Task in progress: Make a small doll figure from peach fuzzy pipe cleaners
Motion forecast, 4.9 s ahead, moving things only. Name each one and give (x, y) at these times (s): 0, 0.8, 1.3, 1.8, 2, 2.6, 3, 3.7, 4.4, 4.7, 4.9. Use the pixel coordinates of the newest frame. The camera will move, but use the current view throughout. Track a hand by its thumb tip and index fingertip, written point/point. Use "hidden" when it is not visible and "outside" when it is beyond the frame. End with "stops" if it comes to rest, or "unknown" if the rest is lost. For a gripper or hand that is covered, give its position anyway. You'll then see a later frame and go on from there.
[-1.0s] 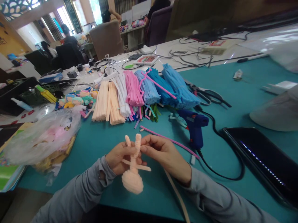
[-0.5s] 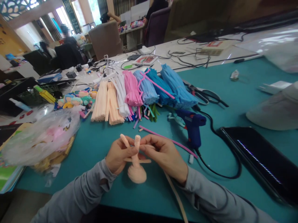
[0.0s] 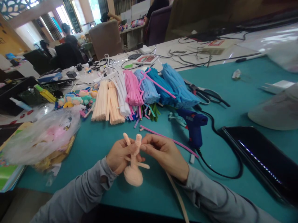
peach pipe cleaner doll: (133, 162) (133, 161) (132, 163) (130, 161) (133, 162) (137, 153) (134, 153) (134, 153) (132, 151) (131, 152) (133, 154)
long peach pipe cleaner: (174, 186) (170, 180) (167, 171) (166, 173) (167, 173) (144, 148) (140, 143) (138, 144) (139, 142) (140, 141) (180, 165)
left hand: (139, 142)/(137, 148) (136, 143)/(137, 148) (137, 146)/(136, 149) (138, 145)/(136, 146) (141, 147)/(139, 143) (139, 148)/(134, 145) (137, 143)/(132, 141) (136, 142)/(133, 142) (136, 139)/(132, 140) (135, 137)/(133, 140) (138, 140)/(136, 143)
right hand: (139, 146)/(142, 148) (139, 145)/(141, 147) (139, 146)/(145, 145) (140, 145)/(139, 145) (139, 147)/(143, 150) (137, 146)/(139, 147) (140, 140)/(141, 145) (143, 144)/(137, 144) (145, 140)/(142, 141) (144, 140)/(144, 144) (144, 142)/(149, 151)

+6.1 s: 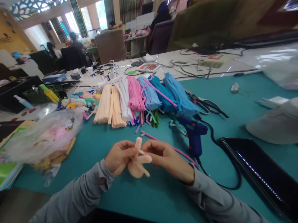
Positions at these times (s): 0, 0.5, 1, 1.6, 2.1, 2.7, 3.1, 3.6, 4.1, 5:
peach pipe cleaner doll: (137, 161) (137, 167) (135, 171) (130, 172) (129, 174) (134, 136) (127, 143) (129, 145) (128, 146) (127, 143)
left hand: (140, 147)/(136, 148) (141, 150)/(137, 153) (141, 152)/(139, 158) (139, 159)/(136, 162) (142, 168)/(135, 161) (107, 124)/(111, 130) (137, 148)/(138, 148) (138, 152)/(136, 155) (138, 151)/(136, 154) (138, 148)/(137, 147)
right hand: (141, 154)/(142, 155) (143, 155)/(143, 158) (140, 155)/(145, 155) (142, 155)/(146, 155) (144, 158)/(142, 163) (149, 149)/(151, 148) (141, 153)/(143, 156) (141, 153)/(143, 158) (143, 150)/(146, 157) (142, 147)/(135, 149)

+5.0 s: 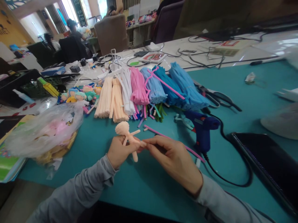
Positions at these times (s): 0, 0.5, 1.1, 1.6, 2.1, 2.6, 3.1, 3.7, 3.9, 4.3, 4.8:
long peach pipe cleaner: (144, 144) (191, 174) (192, 172) (141, 148) (144, 146) (145, 144) (166, 135) (154, 132) (159, 130) (160, 126) (154, 128)
left hand: (141, 143)/(140, 142) (137, 141)/(136, 140) (137, 136)/(135, 138) (139, 139)/(140, 139) (141, 145)/(137, 146) (141, 146)/(139, 149) (139, 141)/(136, 141) (141, 144)/(141, 143) (143, 146)/(140, 141) (142, 145)/(139, 141) (143, 141)/(140, 139)
right hand: (146, 142)/(139, 145) (145, 150)/(134, 143) (149, 149)/(135, 143) (141, 146)/(143, 156) (144, 143)/(147, 151) (145, 143)/(147, 150) (155, 148)/(152, 150) (143, 147)/(150, 161) (144, 146)/(150, 162) (141, 149)/(147, 154) (143, 146)/(148, 149)

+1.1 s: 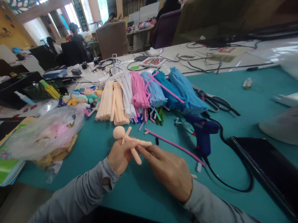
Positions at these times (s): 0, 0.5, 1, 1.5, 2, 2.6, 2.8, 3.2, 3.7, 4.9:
peach pipe cleaner doll: (127, 141) (131, 145) (131, 145) (130, 142) (128, 139) (133, 142) (134, 143) (133, 143) (133, 145) (133, 147)
long peach pipe cleaner: (193, 177) (142, 152) (145, 149) (146, 147) (166, 139) (155, 135) (160, 134) (160, 130) (155, 132) (137, 126)
left hand: (138, 140)/(136, 141) (140, 142)/(141, 143) (142, 148)/(138, 150) (142, 150)/(140, 153) (141, 144)/(137, 145) (142, 148)/(142, 147) (143, 150)/(141, 145) (142, 149)/(140, 144) (144, 145)/(140, 143) (147, 150)/(140, 150)
right hand: (150, 153)/(136, 146) (142, 150)/(144, 160) (145, 146)/(148, 155) (146, 147)/(148, 154) (156, 151)/(153, 154) (144, 150)/(151, 164) (145, 150)/(150, 166) (142, 153)/(148, 158) (144, 149)/(149, 153) (150, 154)/(143, 153)

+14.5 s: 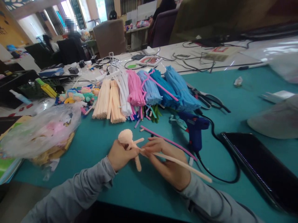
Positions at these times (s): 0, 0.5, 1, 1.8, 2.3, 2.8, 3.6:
peach pipe cleaner doll: (132, 145) (129, 142) (128, 141) (132, 146) stops
long peach pipe cleaner: (178, 162) (164, 186) (158, 177) (167, 146) (161, 139) (160, 133) (145, 132)
left hand: (140, 149)/(138, 152) (140, 143)/(135, 145) (134, 138)/(132, 141) (144, 152)/(138, 152) (143, 148)/(138, 146) (142, 148)/(138, 149) (145, 147)/(138, 151)
right hand: (147, 150)/(145, 154) (142, 156)/(137, 160) (142, 152)/(136, 153) (146, 144)/(147, 146) (138, 149)/(138, 149) (139, 149)/(141, 153) (144, 150)/(139, 150)

